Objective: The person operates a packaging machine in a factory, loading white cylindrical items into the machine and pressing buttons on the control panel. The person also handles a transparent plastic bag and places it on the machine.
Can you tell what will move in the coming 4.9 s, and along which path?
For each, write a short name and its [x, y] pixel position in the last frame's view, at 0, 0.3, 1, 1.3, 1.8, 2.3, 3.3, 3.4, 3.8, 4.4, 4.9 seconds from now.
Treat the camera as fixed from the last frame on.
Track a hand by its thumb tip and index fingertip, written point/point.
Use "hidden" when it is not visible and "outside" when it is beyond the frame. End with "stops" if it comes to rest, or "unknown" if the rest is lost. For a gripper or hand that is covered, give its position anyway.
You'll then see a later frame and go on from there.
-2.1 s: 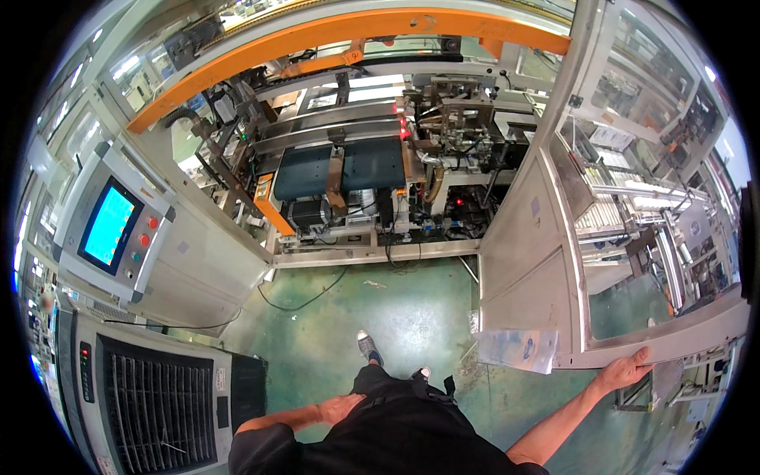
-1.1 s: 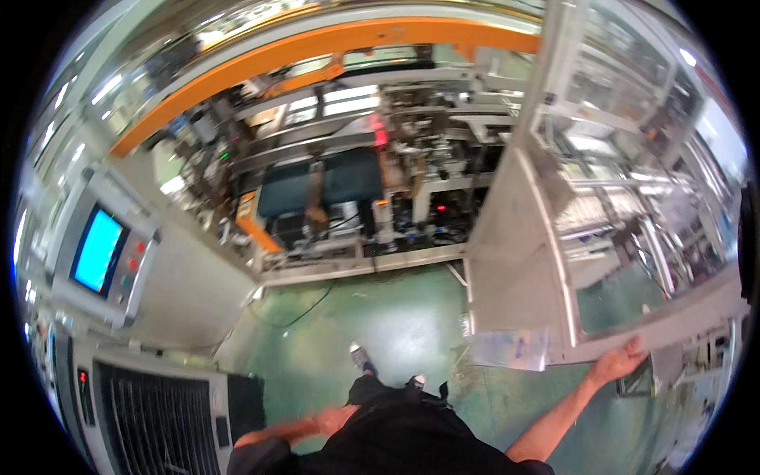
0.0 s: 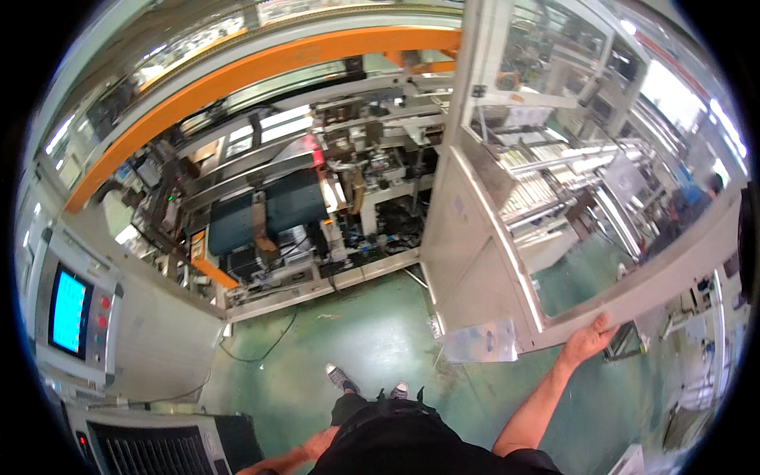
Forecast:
left hand: [341, 446]/[341, 426] [343, 448]/[344, 427] [346, 449]/[348, 426] [347, 449]/[348, 425] [346, 451]/[348, 425] [340, 460]/[339, 433] [139, 314]/[129, 312] [124, 306]/[108, 305] [97, 294]/[75, 301] [97, 295]/[74, 301] [97, 301]/[74, 300]
right hand: [605, 314]/[615, 307] [609, 315]/[620, 307] [613, 308]/[620, 306] [614, 307]/[620, 305] [611, 304]/[622, 303] [614, 349]/[636, 339] [354, 339]/[356, 340] [335, 325]/[340, 328] [303, 306]/[308, 307] [298, 299]/[302, 302] [303, 311]/[306, 313]

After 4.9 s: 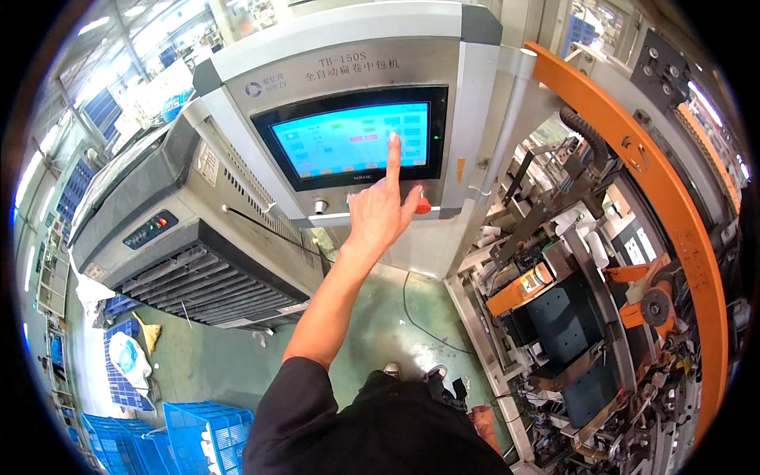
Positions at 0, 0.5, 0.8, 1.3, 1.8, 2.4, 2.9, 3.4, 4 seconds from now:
white paper roll: hidden [626, 270] [626, 270] [621, 251] [628, 228] [523, 293] [522, 277] [516, 268] [484, 306]
white paper roll: hidden hidden hidden hidden hidden hidden [597, 249] [510, 310] [481, 332]
left hand: [415, 193]/[385, 139] [410, 185]/[381, 135] [410, 244]/[400, 202] [436, 343]/[436, 325] [482, 336]/[482, 312] [503, 346]/[492, 330] [505, 333]/[502, 326] [489, 309]/[498, 311] [464, 338]/[468, 337]
right hand: [475, 408]/[473, 409] [471, 404]/[468, 406] [473, 409]/[470, 410] [607, 267]/[621, 269] [605, 254]/[616, 246] [597, 225]/[598, 207] [595, 250]/[605, 249] [603, 240]/[603, 246] [593, 235]/[594, 241]

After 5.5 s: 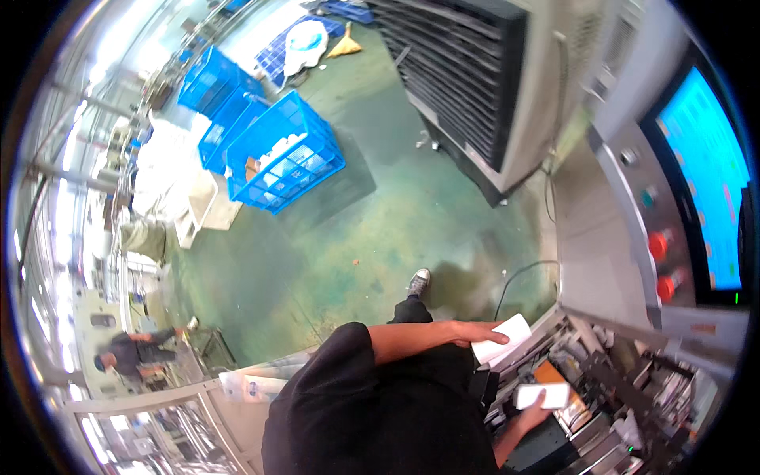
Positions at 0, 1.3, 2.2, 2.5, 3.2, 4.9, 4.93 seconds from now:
white paper roll with loose tail: hidden hidden [602, 457] [574, 438] [568, 427] hidden hidden
left hand: [507, 340]/[516, 326] [417, 242]/[417, 237] [524, 387]/[529, 378] [558, 434]/[565, 422] [566, 437]/[571, 428] [356, 281]/[355, 287] [364, 280]/[362, 286]
right hand: [545, 392]/[550, 391] [602, 455]/[597, 458] [607, 456]/[600, 455] [567, 445]/[575, 443] [595, 453]/[588, 458] [499, 391]/[500, 394] [511, 408]/[511, 409]

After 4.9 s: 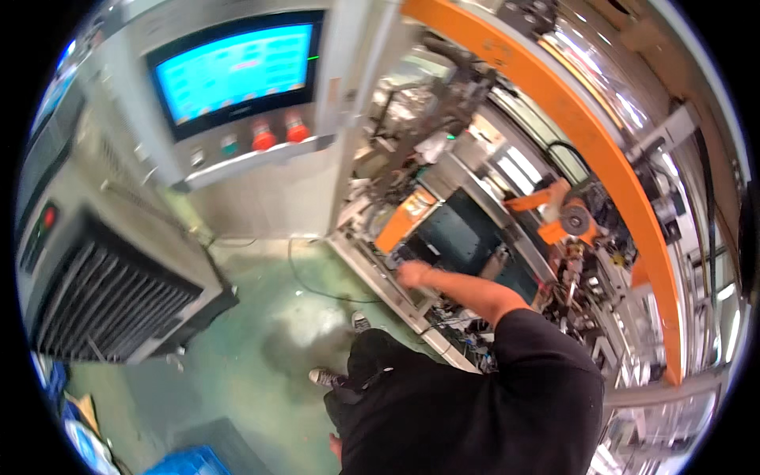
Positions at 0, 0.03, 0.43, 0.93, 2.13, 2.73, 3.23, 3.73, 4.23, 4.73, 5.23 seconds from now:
white paper roll: hidden hidden hidden [462, 161] [410, 266] [411, 267] [414, 259] [424, 229] [413, 260] [410, 287] [313, 425]
white paper roll: hidden hidden hidden hidden [435, 155] [431, 148] [444, 142] [426, 208] [417, 242] [415, 266] [303, 410]
white paper roll: hidden hidden hidden hidden hidden [430, 155] [430, 155] [430, 155] [434, 157] [470, 161] [297, 379]
left hand: [314, 429]/[321, 430] [312, 421]/[319, 423] [260, 353]/[264, 356] [398, 265]/[393, 266] [409, 255]/[406, 261] [411, 255]/[408, 263] [413, 247]/[414, 254] [411, 221]/[429, 222] [401, 253]/[414, 256] [403, 276]/[411, 280] [296, 427]/[302, 419]
right hand: [404, 282]/[407, 281] [419, 267]/[422, 266] [468, 164]/[470, 171] [464, 155]/[466, 156] [427, 149]/[428, 133] [430, 150]/[432, 131] [444, 151]/[443, 135] [460, 187]/[459, 183] [443, 150]/[435, 145] [475, 172]/[487, 159] [304, 378]/[302, 377]

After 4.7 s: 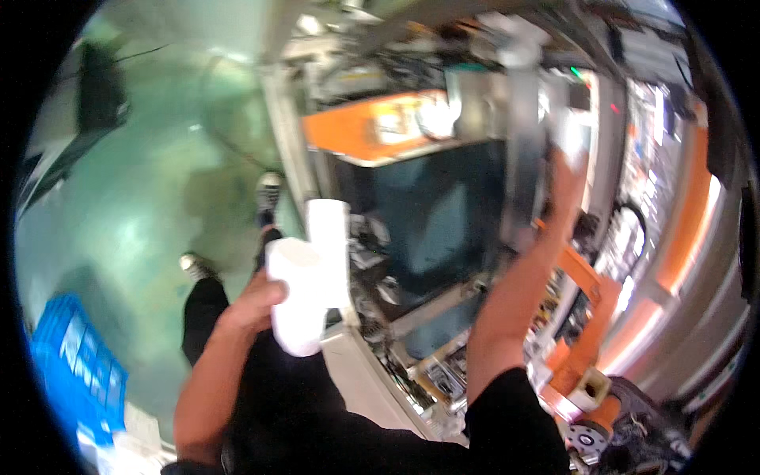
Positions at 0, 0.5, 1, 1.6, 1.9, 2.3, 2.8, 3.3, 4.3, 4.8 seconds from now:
white paper roll: [296, 297] [141, 366] hidden hidden hidden hidden hidden hidden hidden hidden
white paper roll: [329, 252] [130, 345] hidden hidden hidden hidden hidden hidden hidden hidden
white paper roll: [570, 135] [118, 319] hidden hidden hidden hidden hidden hidden hidden hidden
white paper roll: [518, 50] hidden hidden [520, 72] [536, 65] [422, 192] [302, 232] [306, 245] [282, 265] [212, 328]
transparent plastic bag: hidden hidden hidden [532, 35] [532, 35] [532, 35] [513, 41] [549, 65] [582, 154] [426, 357]
left hand: [285, 288]/[313, 258] [123, 365]/[131, 351] [110, 386]/[118, 382] [157, 272]/[173, 262] [234, 236]/[239, 227] [430, 224]/[414, 203] [309, 251]/[304, 231] [315, 267]/[308, 241] [292, 293]/[289, 260] [216, 341]/[233, 302]
right hand: [556, 150]/[582, 150] [118, 343]/[120, 330] [277, 279]/[272, 264] [513, 58]/[529, 55] [538, 77]/[535, 90] [548, 172]/[535, 171] [520, 44]/[506, 54] [582, 115]/[577, 114] [626, 188]/[627, 188] [518, 331]/[521, 306]

